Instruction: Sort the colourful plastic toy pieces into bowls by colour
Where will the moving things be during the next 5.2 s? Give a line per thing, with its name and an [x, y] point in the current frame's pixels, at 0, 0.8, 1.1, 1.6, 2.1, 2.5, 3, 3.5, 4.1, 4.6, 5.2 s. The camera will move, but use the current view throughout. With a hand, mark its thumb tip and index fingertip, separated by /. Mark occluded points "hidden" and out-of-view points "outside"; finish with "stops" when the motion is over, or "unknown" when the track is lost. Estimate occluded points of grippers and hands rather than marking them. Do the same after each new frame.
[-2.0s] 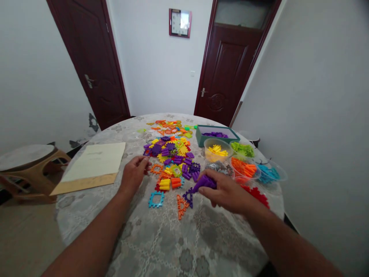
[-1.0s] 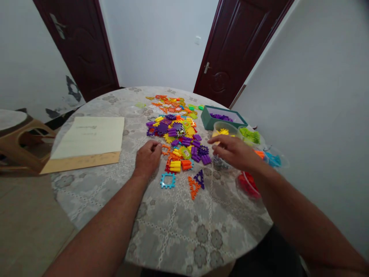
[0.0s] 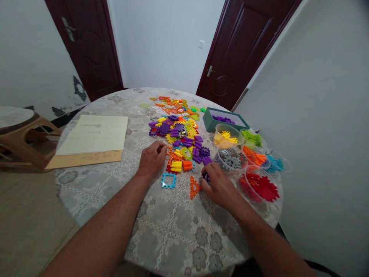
purple triangle piece: [206, 176] [203, 163] [201, 157] [200, 157] [200, 161] [206, 160] hidden hidden hidden hidden hidden
purple ribbed piece: [206, 160] [197, 158] [195, 158] [197, 157] [196, 161] [201, 159] hidden hidden hidden hidden hidden
bunch of purple gear and ribbed pieces: [201, 154] [201, 154] [201, 154] [201, 154] [201, 154] [201, 154] [201, 154] [201, 154] [196, 153] [199, 169] [200, 169]
right hand: [205, 179]/[202, 175] [200, 166]/[201, 159] [198, 161]/[195, 156] [198, 162]/[197, 152] [196, 165]/[195, 158] [201, 166]/[199, 162] [225, 114]/[231, 108] [199, 141]/[195, 138] [195, 157]/[198, 150] [202, 172]/[197, 166] [210, 169]/[202, 164]

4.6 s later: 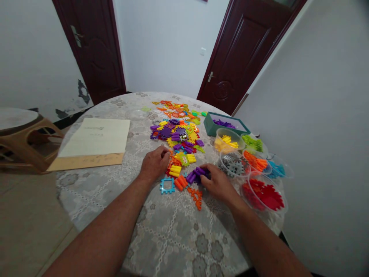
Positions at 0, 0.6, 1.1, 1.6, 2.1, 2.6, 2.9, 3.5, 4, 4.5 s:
bunch of purple gear and ribbed pieces: [199, 174] [202, 173] [200, 174] [207, 175] [225, 152] hidden hidden hidden hidden hidden
purple ribbed piece: [191, 178] [188, 179] [188, 179] [188, 179] [188, 179] [188, 179] [188, 179] [194, 181] [203, 176] hidden
right hand: [203, 177]/[198, 171] [211, 174]/[203, 169] [198, 182]/[196, 164] [202, 179]/[202, 168] [217, 154]/[215, 143] [236, 117]/[241, 111] [225, 122]/[224, 117] [197, 187]/[192, 183] [202, 184]/[198, 179] [237, 118]/[238, 109]

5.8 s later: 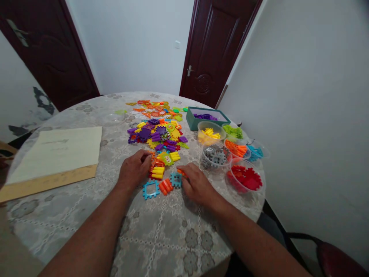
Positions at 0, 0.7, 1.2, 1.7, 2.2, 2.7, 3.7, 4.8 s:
orange triangle piece: [181, 172] [185, 175] [252, 144] [266, 142] [254, 152] hidden hidden hidden
blue grid square piece: [176, 180] [179, 178] [243, 145] hidden hidden hidden hidden hidden
right hand: [185, 179]/[177, 170] [183, 182]/[179, 180] [242, 147]/[243, 149] [269, 132]/[255, 139] [256, 148]/[244, 144] [245, 140]/[245, 133] [256, 157]/[253, 153] [250, 140]/[242, 134]

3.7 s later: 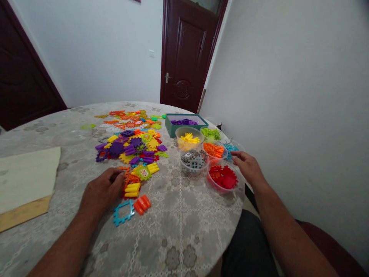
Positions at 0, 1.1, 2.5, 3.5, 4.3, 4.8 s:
orange ribbed piece: [142, 205] [142, 205] [159, 181] [208, 156] stops
yellow ribbed piece: [133, 190] [133, 190] [133, 190] [133, 190] [142, 198] [156, 174]
lime green square piece with white centre: [143, 172] [143, 172] [143, 172] [143, 172] [143, 172] [152, 186]
left hand: [122, 174]/[123, 175] [122, 175]/[124, 174] [126, 176]/[127, 172] [120, 176]/[125, 173] [137, 188]/[138, 187] [133, 188]/[139, 184]
right hand: [232, 157]/[230, 153] [224, 141]/[217, 137] [162, 186]/[158, 174] [217, 143]/[217, 141] [145, 207]/[140, 195] [158, 180]/[157, 172]

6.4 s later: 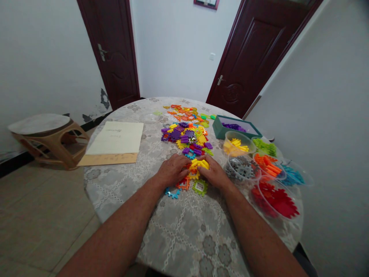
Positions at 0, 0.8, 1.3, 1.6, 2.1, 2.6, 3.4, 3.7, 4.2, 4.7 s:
yellow ribbed piece: [202, 164] [203, 163] [210, 157] [232, 146] hidden hidden hidden hidden hidden hidden
yellow ribbed piece: [195, 163] [194, 163] [205, 154] [219, 145] hidden hidden hidden hidden hidden hidden
lime green square piece with white centre: [200, 186] [200, 186] [200, 186] [200, 186] [200, 186] [200, 186] [201, 192] [200, 181] [223, 169] [274, 147]
left hand: [188, 171]/[190, 165] [187, 169]/[191, 160] [179, 154]/[181, 153] [175, 151]/[177, 151] stops
right hand: [199, 169]/[198, 161] [198, 169]/[197, 161] [211, 159]/[211, 152] [224, 149]/[226, 140] [243, 134]/[247, 128] [240, 131]/[239, 127] [201, 190]/[203, 186] [201, 180]/[202, 177] [225, 173]/[225, 168] [286, 150]/[279, 145]

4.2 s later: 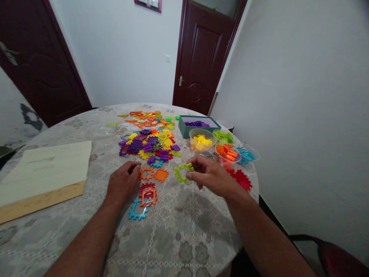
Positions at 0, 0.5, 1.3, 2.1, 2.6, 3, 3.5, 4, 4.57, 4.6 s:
lime green square piece with white centre: [184, 172] [230, 137] [225, 137] hidden hidden hidden hidden hidden hidden hidden
solid orange square piece: [161, 175] [161, 175] [161, 175] [160, 177] [159, 191] [152, 199] [157, 182] [159, 177] stops
orange square frame piece: [148, 196] [148, 196] [148, 196] [148, 196] [148, 196] [150, 203] [155, 185] [157, 180] [159, 179] [159, 178]
orange square piece with round hole: [146, 174] [146, 174] [146, 174] [146, 174] [146, 174] [148, 177] [150, 173] [150, 177] [154, 174] [155, 174]
left hand: [138, 167]/[140, 166] [138, 167]/[140, 167] [139, 167]/[140, 167] [138, 168]/[142, 168] [139, 168]/[143, 168] [146, 176]/[149, 167] [147, 179]/[149, 167] [148, 174]/[149, 167] [151, 173]/[153, 170] [150, 172]/[152, 170]
right hand: [185, 177]/[186, 171] [238, 137]/[233, 134] [235, 137]/[231, 134] [161, 182]/[160, 171] [156, 189]/[153, 183] [154, 199]/[145, 190] [157, 177]/[158, 182] [161, 172]/[161, 176] stops

